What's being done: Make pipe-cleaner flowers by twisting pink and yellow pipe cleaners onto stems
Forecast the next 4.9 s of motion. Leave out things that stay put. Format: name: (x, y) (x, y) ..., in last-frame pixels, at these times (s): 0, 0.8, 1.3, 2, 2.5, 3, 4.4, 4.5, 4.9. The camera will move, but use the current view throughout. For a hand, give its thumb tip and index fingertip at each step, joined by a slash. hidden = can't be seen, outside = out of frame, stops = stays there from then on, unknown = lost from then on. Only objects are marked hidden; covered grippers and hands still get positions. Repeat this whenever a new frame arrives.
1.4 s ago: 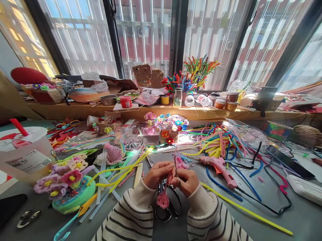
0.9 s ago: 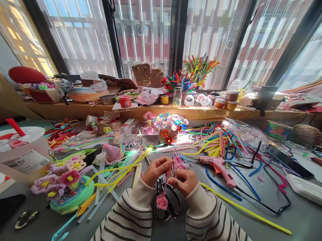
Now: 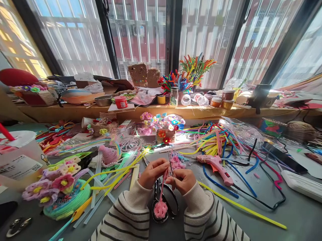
pink pipe-cleaner flower: (160, 208) (158, 211) (157, 211) (156, 210) (155, 210) (154, 209) (155, 201) stops
right hand: (165, 178)/(176, 188) (166, 178)/(175, 187) (167, 180)/(174, 186) (169, 178)/(174, 186) (168, 177)/(174, 187) (171, 177)/(172, 186) (170, 174)/(172, 186) (170, 176)/(171, 186) (169, 178)/(172, 186)

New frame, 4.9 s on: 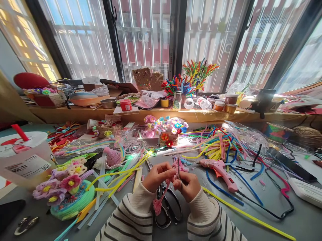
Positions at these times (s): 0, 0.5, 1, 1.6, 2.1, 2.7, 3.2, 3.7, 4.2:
right hand: (173, 181)/(175, 190) (174, 180)/(176, 190) (173, 178)/(179, 191) (172, 180)/(178, 191) (168, 184)/(178, 191) (169, 182)/(176, 193) (167, 183)/(179, 192) (169, 185)/(174, 194) (169, 185)/(177, 193)

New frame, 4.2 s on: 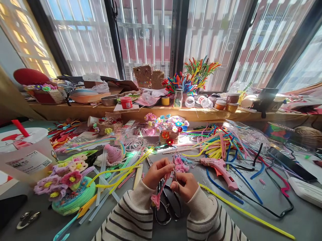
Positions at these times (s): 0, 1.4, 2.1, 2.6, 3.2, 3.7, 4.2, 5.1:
pink pipe-cleaner flower: (156, 199) (158, 202) (159, 201) (156, 204) (159, 195) (159, 194) (162, 188) (160, 193)
thin wire stem: (175, 170) (174, 170) (176, 167) (177, 169) (179, 165) (180, 164) (181, 164) (177, 166)
left hand: (174, 167)/(167, 171) (173, 166)/(170, 173) (173, 165)/(169, 173) (174, 168)/(170, 175) (175, 167)/(172, 172) stops
right hand: (169, 183)/(177, 191) (167, 182)/(180, 189) (171, 180)/(176, 192) (170, 181)/(172, 187) (173, 175)/(176, 187) (174, 174)/(176, 186) (177, 174)/(176, 186) (171, 179)/(177, 190)

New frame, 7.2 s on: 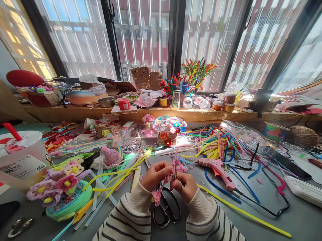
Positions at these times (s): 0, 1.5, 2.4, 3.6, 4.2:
pink pipe-cleaner flower: (156, 196) (162, 181) stops
right hand: (172, 183)/(171, 192) (173, 174)/(177, 188) (164, 184)/(177, 190) (168, 182)/(173, 191) (170, 182)/(172, 192)

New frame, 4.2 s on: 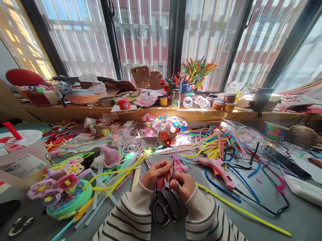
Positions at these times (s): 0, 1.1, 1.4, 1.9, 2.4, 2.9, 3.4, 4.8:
pink pipe-cleaner flower: (162, 182) (163, 178) stops
right hand: (170, 182)/(172, 191) (167, 182)/(177, 189) (166, 182)/(177, 189) (166, 181)/(177, 189) (167, 180)/(178, 189) (168, 179)/(172, 188) (165, 179)/(177, 189) (169, 175)/(177, 188)

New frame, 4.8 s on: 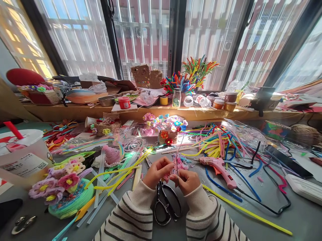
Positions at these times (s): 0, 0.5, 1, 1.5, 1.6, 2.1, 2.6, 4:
pink pipe-cleaner flower: (167, 177) (167, 176) (167, 176) (166, 178) (166, 178) (165, 179) (165, 181) (164, 185)
left hand: (175, 165)/(170, 169) (175, 165)/(170, 169) (173, 163)/(172, 167) (173, 164)/(173, 171) (172, 163)/(173, 170) (172, 164)/(172, 172) (174, 167)/(169, 173) (176, 172)/(171, 176)
right hand: (170, 174)/(178, 187) (169, 174)/(178, 187) (172, 175)/(173, 186) (168, 178)/(177, 188) (168, 177)/(179, 188) (167, 179)/(176, 187) (171, 178)/(174, 189) (177, 177)/(176, 186)

